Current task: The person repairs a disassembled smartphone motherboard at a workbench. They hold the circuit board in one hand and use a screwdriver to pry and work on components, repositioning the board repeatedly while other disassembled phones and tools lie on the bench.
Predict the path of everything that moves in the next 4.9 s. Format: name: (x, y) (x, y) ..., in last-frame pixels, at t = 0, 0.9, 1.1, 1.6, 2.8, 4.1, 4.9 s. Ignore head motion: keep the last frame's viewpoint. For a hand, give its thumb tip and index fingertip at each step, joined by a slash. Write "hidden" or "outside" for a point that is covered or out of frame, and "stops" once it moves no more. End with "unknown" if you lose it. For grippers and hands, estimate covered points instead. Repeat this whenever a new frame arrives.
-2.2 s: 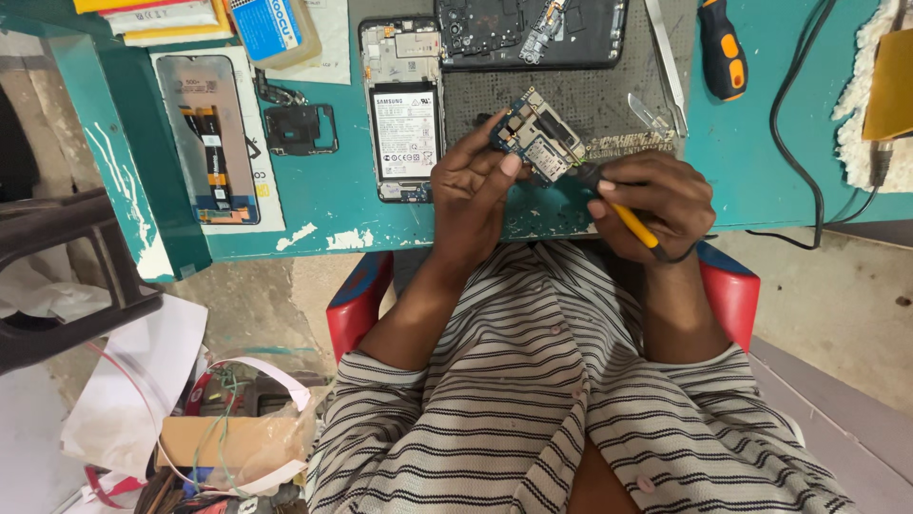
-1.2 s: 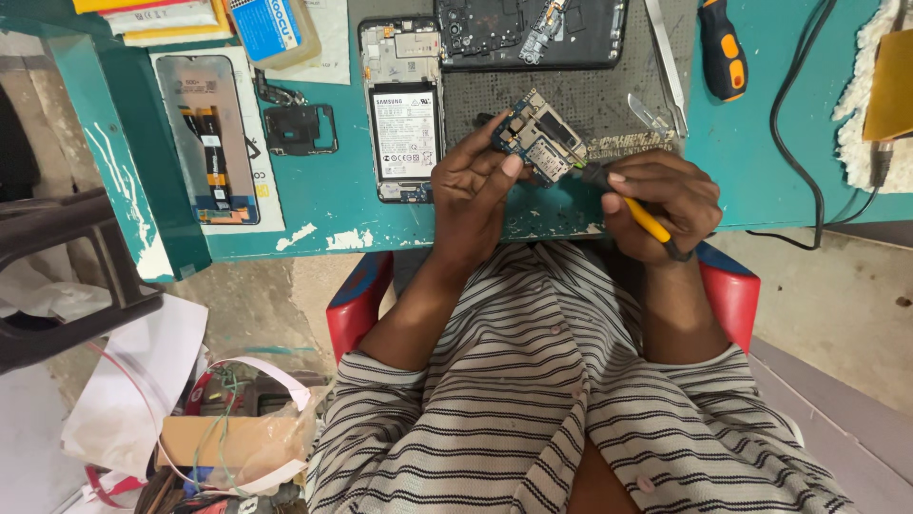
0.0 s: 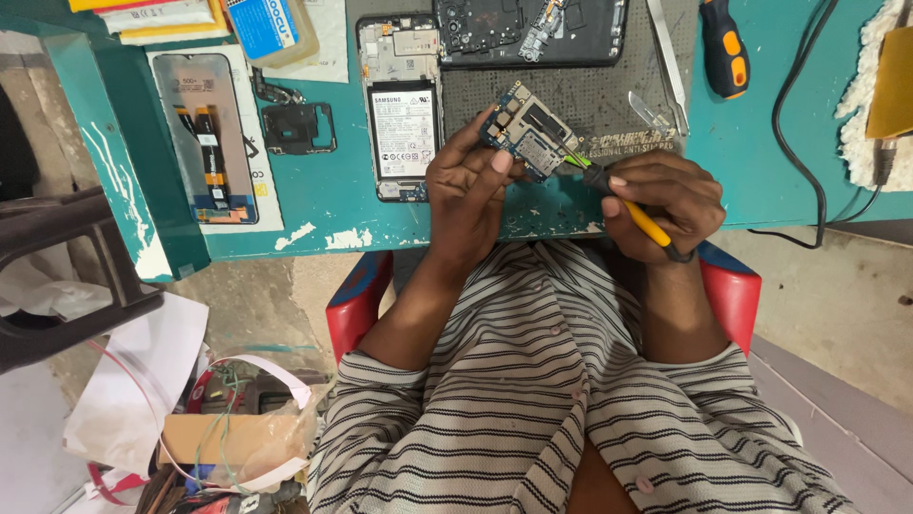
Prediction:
smartphone motherboard: (531, 130) (551, 132) (553, 132) (555, 135) (611, 179) (619, 194) (600, 179)
yellow-handled soldering iron: (632, 211) (679, 231) (670, 232) (698, 255) (743, 176) (732, 173) (697, 208)
left hand: (502, 159)/(494, 109) (520, 162)/(509, 111) (522, 164)/(509, 110) (527, 164)/(511, 117) (580, 192)/(568, 163) (589, 210)/(586, 174) (576, 188)/(577, 155)
right hand: (601, 187)/(618, 180) (652, 207)/(663, 194) (642, 203)/(655, 199) (672, 229)/(676, 213) (653, 214)/(745, 130) (634, 201)/(727, 128) (632, 185)/(675, 175)

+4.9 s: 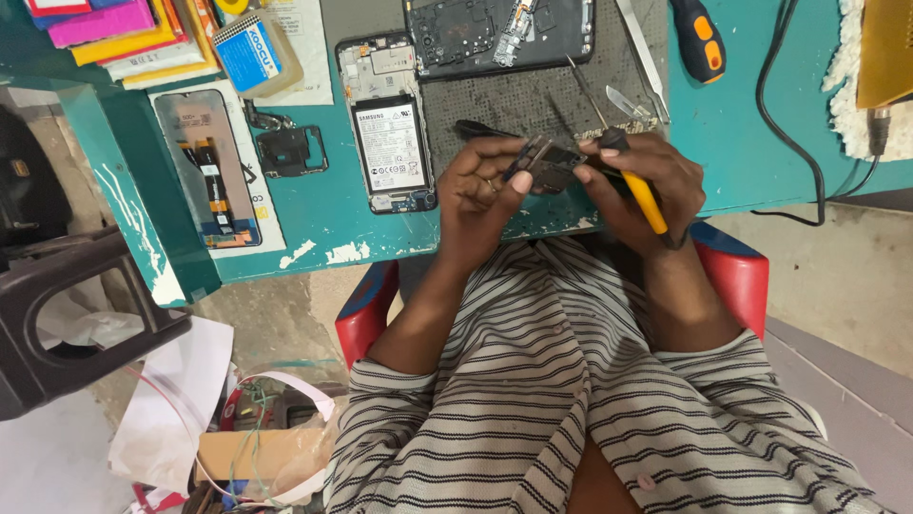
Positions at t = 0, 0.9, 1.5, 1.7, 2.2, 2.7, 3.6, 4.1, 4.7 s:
smartphone motherboard: (544, 166) (519, 138) (512, 138) stops
yellow-handled soldering iron: (636, 186) (622, 209) (621, 203) (626, 205) (625, 206) (623, 205) (626, 203) (634, 200) (633, 201)
left hand: (524, 177)/(521, 145) (464, 151)/(493, 144) (459, 154)/(488, 143) (459, 153)/(488, 144) (458, 154)/(485, 147) stops
right hand: (576, 169)/(608, 155) (587, 196)/(603, 182) (588, 190)/(603, 179) (593, 192)/(605, 181) (593, 194)/(605, 181) (590, 193)/(608, 187) (590, 190)/(608, 182) (601, 184)/(616, 175) (598, 185)/(613, 175)

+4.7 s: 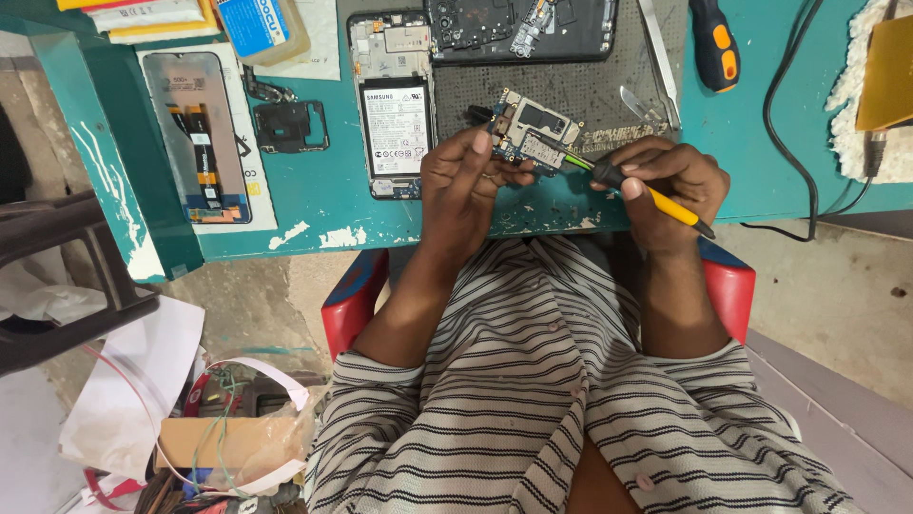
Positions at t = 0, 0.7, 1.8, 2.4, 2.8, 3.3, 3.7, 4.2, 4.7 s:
right hand: (621, 179)/(636, 171) (610, 189)/(631, 182) (617, 190)/(633, 187) (628, 195)/(641, 185) (634, 195)/(644, 185) (638, 181)/(651, 174) (640, 188)/(652, 178) (616, 187)/(633, 179) (612, 189)/(630, 183)

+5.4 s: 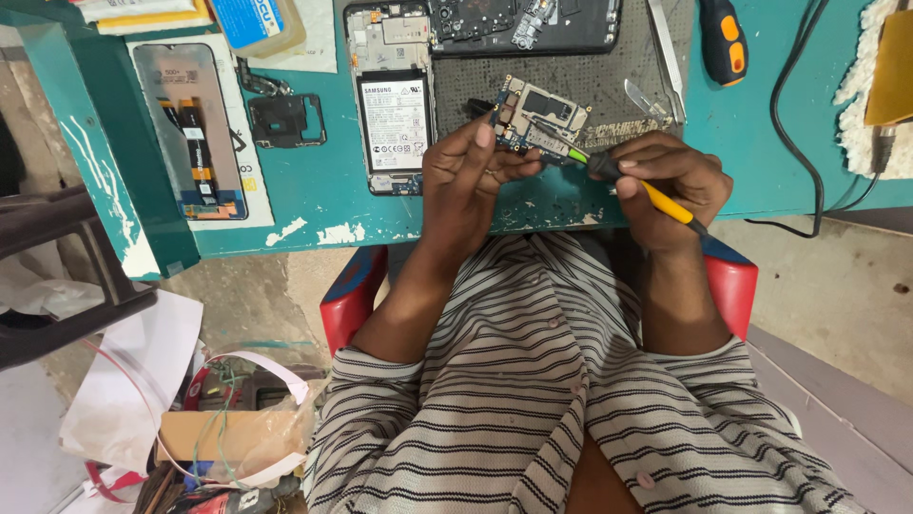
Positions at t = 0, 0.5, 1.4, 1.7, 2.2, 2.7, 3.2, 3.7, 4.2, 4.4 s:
smartphone motherboard: (539, 119) (538, 117) (537, 115) (537, 115) (533, 119) (540, 119) (526, 111) (504, 137) (520, 125) (524, 130)
yellow-handled soldering iron: (649, 191) (642, 196) (643, 197) (642, 198) (655, 197) (646, 197) (652, 199) (708, 206) (713, 196) (714, 198)
left hand: (482, 131)/(515, 114) (482, 131)/(513, 114) (478, 130)/(509, 106) (477, 129)/(508, 108) (471, 128)/(502, 107) (480, 131)/(512, 107) (468, 125)/(494, 104) (464, 113)/(486, 102) (527, 151)/(499, 98) (525, 156)/(506, 114)
right hand: (616, 178)/(630, 169) (608, 183)/(625, 178) (609, 184)/(625, 180) (605, 185)/(624, 180) (621, 180)/(638, 176) (612, 179)/(626, 177) (619, 182)/(633, 178) (695, 187)/(703, 171) (705, 167)/(709, 155) (700, 171)/(706, 158)

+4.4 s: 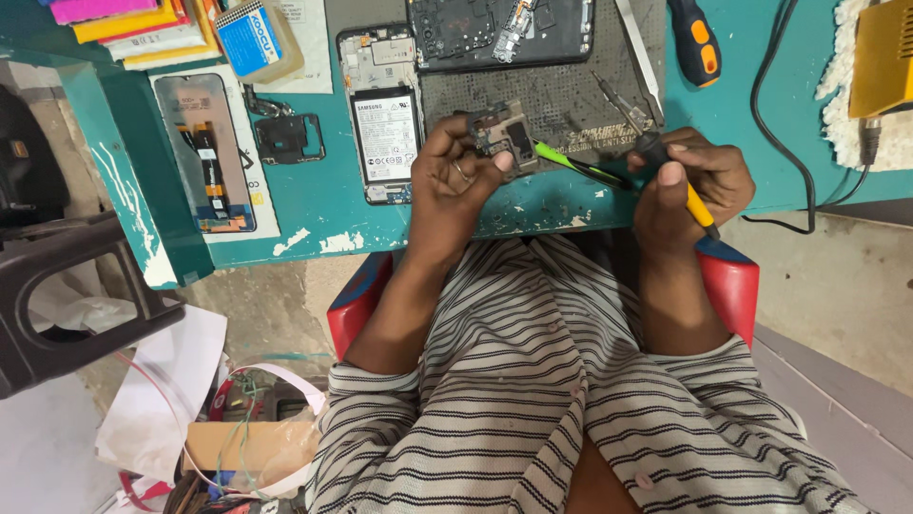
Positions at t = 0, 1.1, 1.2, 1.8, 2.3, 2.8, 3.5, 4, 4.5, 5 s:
yellow-handled soldering iron: (688, 193) (616, 194) (614, 195) (614, 190) (615, 192) (610, 196) (608, 196) (607, 195) (608, 195) (630, 189)
left hand: (505, 161)/(485, 123) (498, 170)/(454, 93) (499, 175)/(454, 93) (494, 172)/(449, 96) stops
right hand: (671, 167)/(679, 155) (582, 183)/(596, 174) (579, 188)/(594, 176) (580, 181)/(592, 169) (582, 180)/(595, 168) (573, 188)/(588, 179) (572, 189)/(586, 180) (572, 188)/(585, 179) (570, 186)/(586, 179) (596, 166)/(602, 160)

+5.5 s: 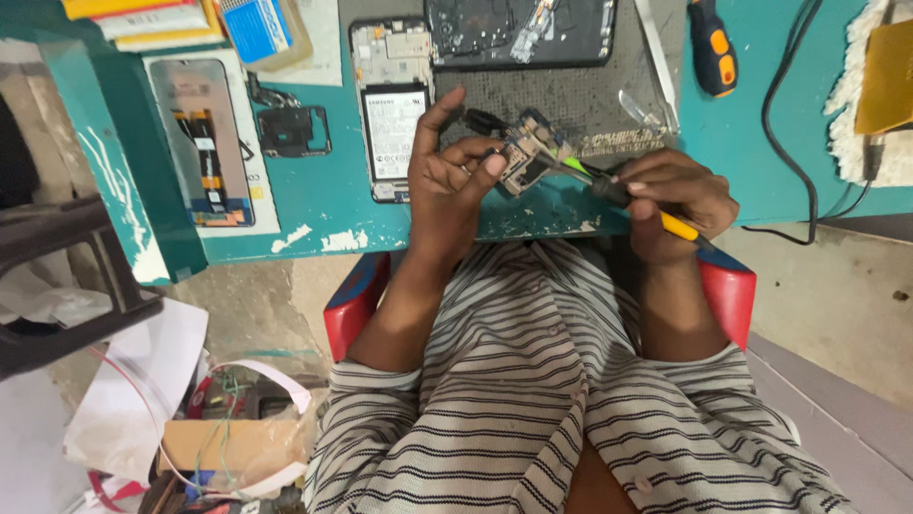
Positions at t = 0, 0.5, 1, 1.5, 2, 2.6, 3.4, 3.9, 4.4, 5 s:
smartphone motherboard: (528, 151) (515, 135) (513, 138) (503, 127) (489, 143) (499, 140) (531, 126) (527, 132) stops
yellow-handled soldering iron: (659, 216) (710, 211) (709, 205) (706, 200) (705, 196) (701, 184) (744, 192) (569, 216) (534, 257) (537, 283)
left hand: (502, 162)/(460, 96) (516, 157)/(511, 126) (496, 169)/(505, 142) (492, 138)/(479, 104) (478, 133)/(473, 97) (510, 152)/(506, 125) (543, 143)/(515, 82) (580, 228)/(589, 225) (538, 273)/(555, 255) (541, 299)/(556, 285)
right hand: (637, 202)/(643, 189) (715, 188)/(698, 178) (717, 187)/(700, 175) (715, 183)/(699, 171) (717, 179)/(699, 169) (724, 187)/(700, 147) (771, 183)/(757, 143) (553, 258)/(607, 205) (650, 152)/(663, 143) (654, 151)/(668, 151)

